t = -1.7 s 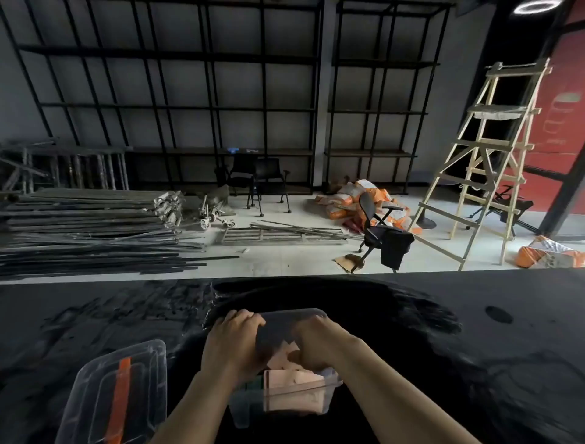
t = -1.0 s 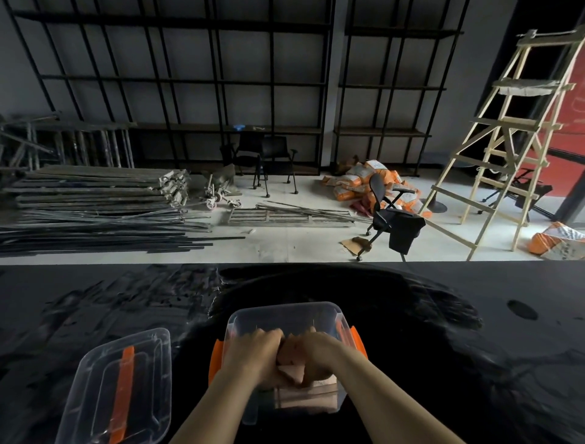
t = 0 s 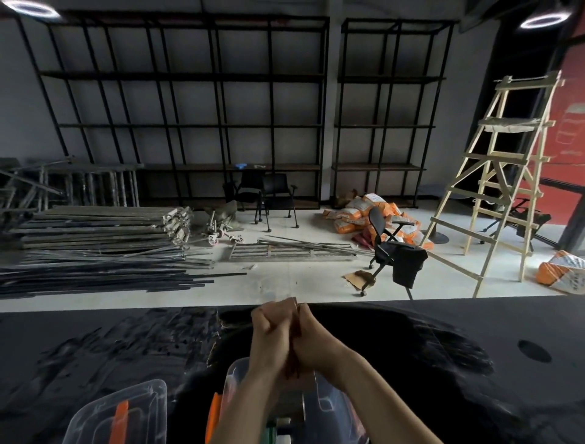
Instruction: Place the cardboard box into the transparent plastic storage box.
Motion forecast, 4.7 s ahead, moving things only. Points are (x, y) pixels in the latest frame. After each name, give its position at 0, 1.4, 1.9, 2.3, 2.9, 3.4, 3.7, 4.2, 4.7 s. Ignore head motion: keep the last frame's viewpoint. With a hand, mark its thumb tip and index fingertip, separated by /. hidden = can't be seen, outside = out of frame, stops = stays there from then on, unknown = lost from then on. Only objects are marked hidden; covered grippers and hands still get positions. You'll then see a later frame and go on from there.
small brown cardboard box: (285, 325) (276, 303) (288, 336) (319, 403) (327, 414) (319, 424) (317, 434) (320, 439) (322, 430)
left hand: (287, 314)/(280, 307) (267, 292)/(265, 277) (279, 313)/(282, 311) (310, 367)/(306, 352) (302, 408)/(311, 369) (287, 388)/(291, 370) (299, 404)/(313, 390) (305, 429)/(312, 414) (317, 430)/(330, 411)
right hand: (291, 339)/(286, 323) (274, 313)/(274, 310) (292, 324)/(290, 306) (318, 372)/(310, 351) (321, 380)/(314, 362) (302, 390)/(308, 364) (310, 400)/(313, 378) (320, 390)/(314, 370) (320, 366)/(309, 352)

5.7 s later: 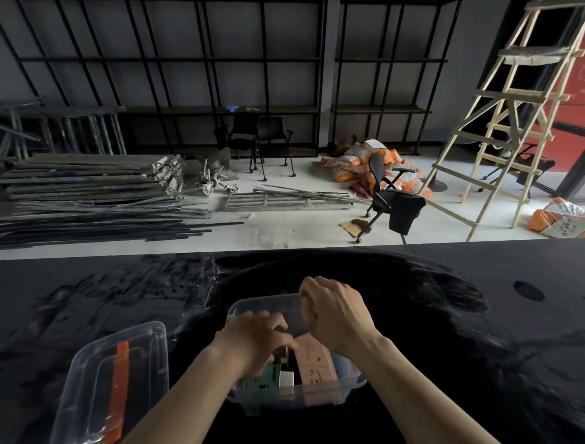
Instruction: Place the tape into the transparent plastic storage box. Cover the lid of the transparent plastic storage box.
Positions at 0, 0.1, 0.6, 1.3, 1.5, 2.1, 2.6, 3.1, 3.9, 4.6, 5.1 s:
transparent plastic storage box with orange latches: (292, 357) (289, 358) (295, 351) (287, 349) (285, 348) (284, 340) stops
transparent lid with orange handle: (118, 389) (118, 389) (118, 389) (118, 389) (118, 389) (118, 389) (103, 395) (90, 341) (257, 230) (285, 228) (291, 277)
white tape roll: (287, 382) (287, 382) (287, 382) (276, 377) (268, 366) (254, 368) stops
clear tape roll with dark center: (284, 355) (284, 353) (269, 342) (254, 334) stops
left hand: (269, 350)/(298, 336) (276, 349)/(290, 335) (257, 346)/(258, 338) (245, 316)/(236, 287) (238, 312)/(234, 287) (223, 312)/(216, 285) (64, 387)/(63, 408) (45, 355)/(58, 344) (197, 224)/(192, 214) (215, 226)/(215, 219) (203, 260)/(218, 241)
right hand: (304, 298)/(303, 298) (296, 310)/(300, 315) (291, 365)/(295, 367) (270, 371)/(276, 373) (265, 358)/(270, 360) (229, 310)/(232, 308) (136, 384)/(161, 353) (157, 318)/(157, 305) (307, 232)/(304, 220) (368, 212)/(331, 231) (336, 248)/(343, 231)

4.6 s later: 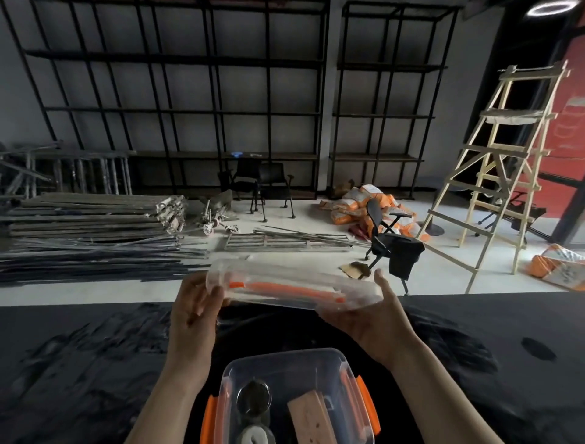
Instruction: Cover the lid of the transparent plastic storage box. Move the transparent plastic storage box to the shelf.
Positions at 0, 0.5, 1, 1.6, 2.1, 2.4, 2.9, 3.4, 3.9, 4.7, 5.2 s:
transparent plastic storage box with orange latches: (290, 405) (290, 405) (290, 405) (294, 424) (292, 413) (292, 394) (292, 392) (323, 377) (528, 434) hidden hidden
transparent lid with orange handle: (291, 287) (296, 338) (297, 387) (290, 403) (290, 391) (292, 372) (292, 370) (322, 358) (525, 409) hidden hidden
small brown cardboard box: (311, 419) (311, 419) (311, 419) (311, 419) (311, 419) (316, 409) (315, 408) (346, 394) outside hidden hidden
white tape roll: (255, 436) (255, 436) (255, 436) (255, 436) (255, 436) (260, 406) (261, 404) (290, 387) (471, 417) hidden hidden
clear tape roll with dark center: (254, 398) (254, 398) (254, 398) (254, 398) (254, 398) (262, 366) (263, 366) (291, 352) (478, 381) hidden hidden
left hand: (224, 286)/(224, 278) (208, 318)/(223, 298) (240, 372)/(234, 349) (234, 388)/(215, 366) (241, 371)/(231, 391) (242, 354)/(237, 365) (243, 353)/(235, 348) (286, 352)/(270, 329) (471, 380)/(450, 341) unknown
right hand: (371, 271)/(335, 288) (340, 306)/(346, 288) (335, 350)/(339, 330) (330, 367)/(348, 343) (331, 366)/(345, 390) (333, 351)/(340, 364) (337, 357)/(342, 358) (361, 346)/(372, 331) outside unknown

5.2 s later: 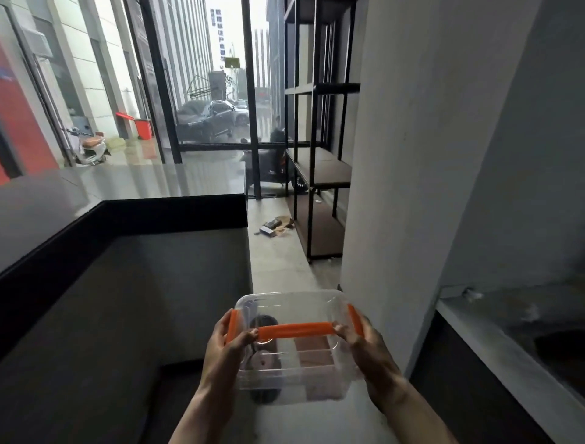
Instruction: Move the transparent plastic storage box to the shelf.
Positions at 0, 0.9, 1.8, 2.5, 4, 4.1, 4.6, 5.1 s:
transparent plastic storage box with orange latches: (292, 350) (294, 233) (290, 164) (267, 149) (312, 155) (311, 156) (312, 162) (312, 163)
transparent lid with orange handle: (293, 331) (295, 226) (290, 161) (267, 146) (314, 153) (313, 155) (314, 161) (314, 162)
small brown cardboard box: (318, 363) (306, 243) (296, 169) (272, 153) (313, 160) (313, 161) (313, 167) (313, 168)
white tape roll: (262, 361) (277, 234) (284, 159) (261, 144) (309, 155) (309, 156) (309, 161) (309, 162)
clear tape roll with dark center: (264, 328) (277, 217) (283, 152) (261, 139) (313, 150) (313, 151) (313, 156) (313, 157)
left hand: (261, 335)/(241, 307) (275, 220)/(260, 215) (282, 156)/(272, 158) (259, 144)/(253, 144) (308, 153)/(313, 149) (309, 153)/(312, 149) (308, 160)/(314, 158) (309, 161)/(315, 159)
right hand: (336, 318)/(348, 301) (315, 220)/(327, 217) (301, 159)/(305, 157) (275, 141)/(279, 143) (317, 154)/(322, 157) (317, 156)/(322, 159) (316, 161)/(321, 165) (316, 162)/(322, 166)

